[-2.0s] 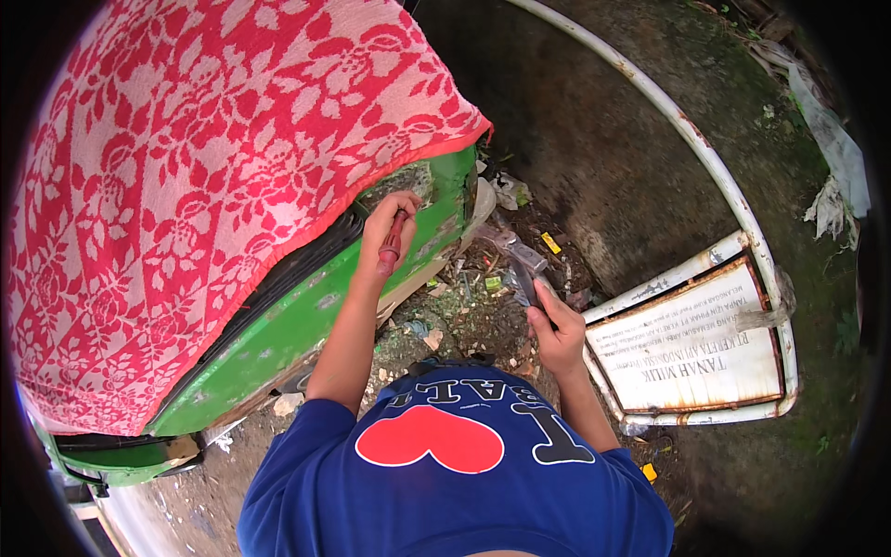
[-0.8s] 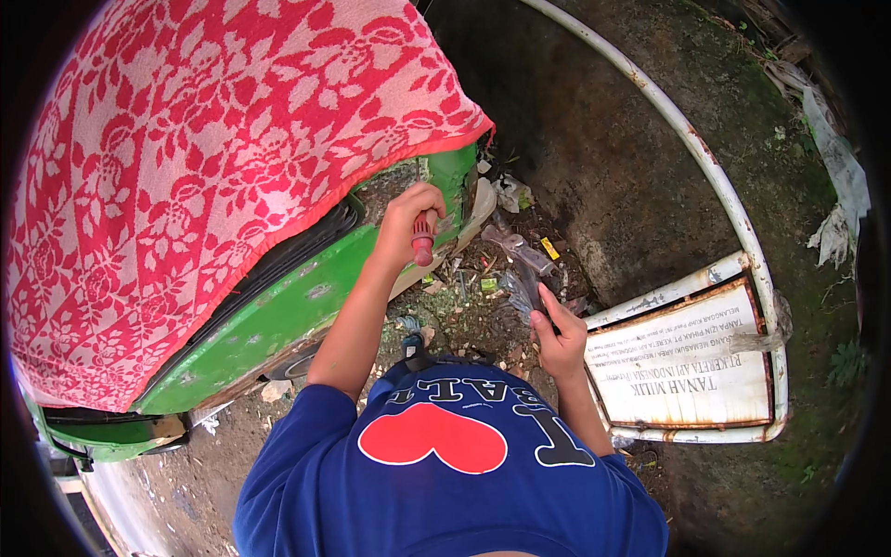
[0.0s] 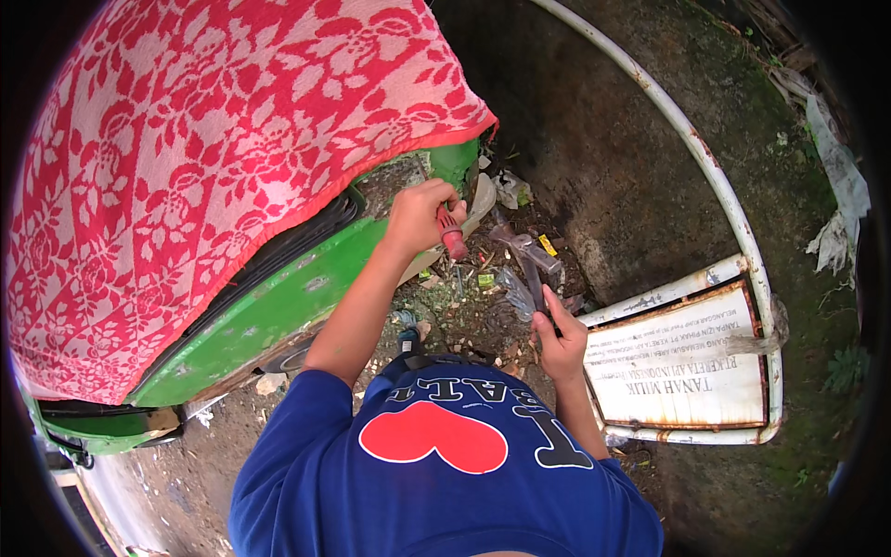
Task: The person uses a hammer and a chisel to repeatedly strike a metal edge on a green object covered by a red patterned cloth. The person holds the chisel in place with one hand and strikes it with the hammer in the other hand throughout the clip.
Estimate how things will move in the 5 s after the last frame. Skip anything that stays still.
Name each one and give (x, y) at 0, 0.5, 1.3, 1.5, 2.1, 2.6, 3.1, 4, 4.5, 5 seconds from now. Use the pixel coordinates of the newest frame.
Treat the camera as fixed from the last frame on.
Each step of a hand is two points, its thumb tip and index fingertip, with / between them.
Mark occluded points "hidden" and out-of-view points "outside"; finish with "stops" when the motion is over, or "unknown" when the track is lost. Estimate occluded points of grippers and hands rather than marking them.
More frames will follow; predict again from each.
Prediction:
red-handled chisel: (450, 231) (459, 227) (491, 186) (488, 184) (494, 172) (502, 165) (507, 158) (504, 152) (460, 225) (443, 226)
metal hammer with dark handle: (535, 284) (535, 287) (562, 271) (548, 257) (561, 248) (569, 235) (575, 230) (592, 231) (590, 244) (584, 250)
left hand: (460, 207)/(446, 206) (468, 205)/(448, 206) (478, 183)/(478, 180) (478, 179)/(479, 175) (482, 171)/(483, 168) (483, 166)/(487, 162) (489, 161)/(491, 159) (486, 158)/(488, 155) (474, 190)/(451, 200) (461, 190)/(438, 200)
right hand: (536, 315)/(542, 286) (537, 320)/(543, 289) (550, 308)/(565, 281) (548, 297)/(565, 264) (551, 290)/(572, 255) (562, 276)/(580, 244) (564, 264)/(581, 231) (572, 266)/(594, 234) (573, 279)/(592, 247) (565, 286)/(584, 254)

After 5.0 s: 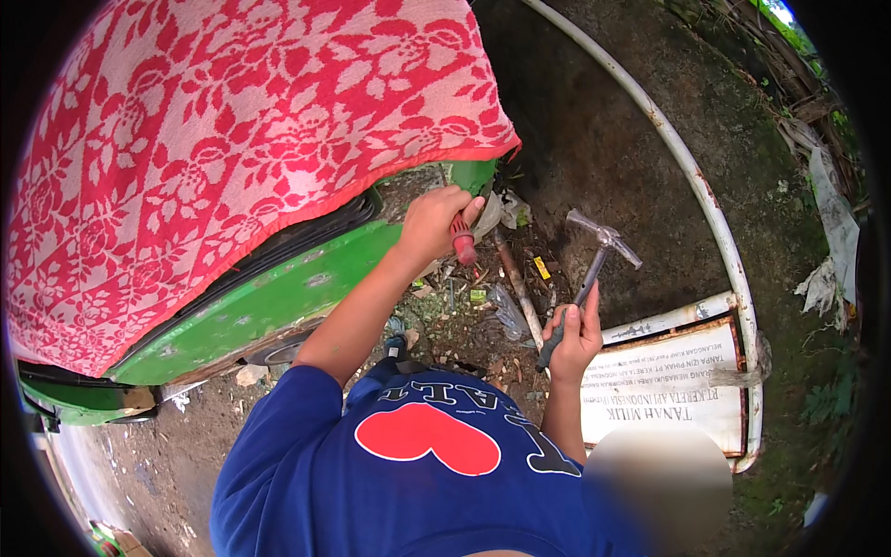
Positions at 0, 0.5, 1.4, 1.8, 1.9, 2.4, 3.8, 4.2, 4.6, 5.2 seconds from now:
red-handled chisel: (461, 238) (471, 227) (500, 204) (506, 200) (512, 193) (522, 190) (523, 188) (504, 208) (471, 244) (474, 234)
metal hammer with dark handle: (590, 276) (580, 280) (554, 285) (589, 294) (569, 274) (579, 259) (588, 256) (603, 274) (582, 282) (583, 281)
left hand: (483, 206)/(458, 212) (488, 196)/(466, 204) (503, 178)/(483, 191) (506, 173)/(490, 187) (507, 173)/(493, 186) (511, 169)/(500, 181) (514, 172)/(500, 185) (506, 186)/(490, 199) (486, 203)/(466, 214) (488, 197)/(467, 207)
right hand: (570, 307)/(590, 279) (562, 317)/(582, 286) (546, 318)/(568, 294) (565, 313)/(588, 288) (562, 312)/(584, 283) (570, 299)/(594, 269) (571, 297)/(593, 264) (580, 304)/(598, 277) (565, 314)/(580, 287) (567, 312)/(582, 286)

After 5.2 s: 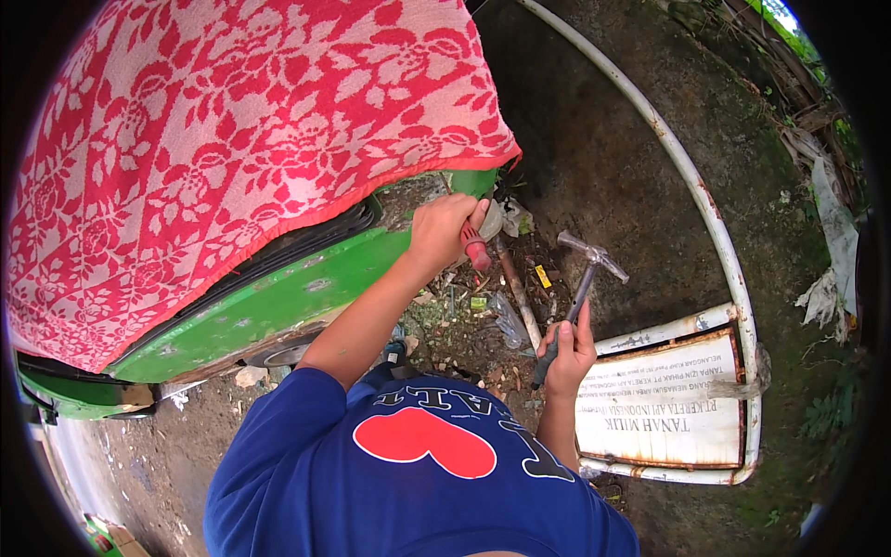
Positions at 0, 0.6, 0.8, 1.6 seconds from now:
red-handled chisel: (472, 244) (481, 229) (488, 221) (502, 200)
metal hammer with dark handle: (581, 292) (578, 305) (528, 307) (556, 274)
left hand: (487, 207)/(466, 216) (491, 195)/(468, 207) (496, 190)/(473, 204) (503, 176)/(484, 192)
right hand: (564, 324)/(580, 297) (558, 338)/(577, 306) (531, 336)/(537, 312) (548, 305)/(566, 271)

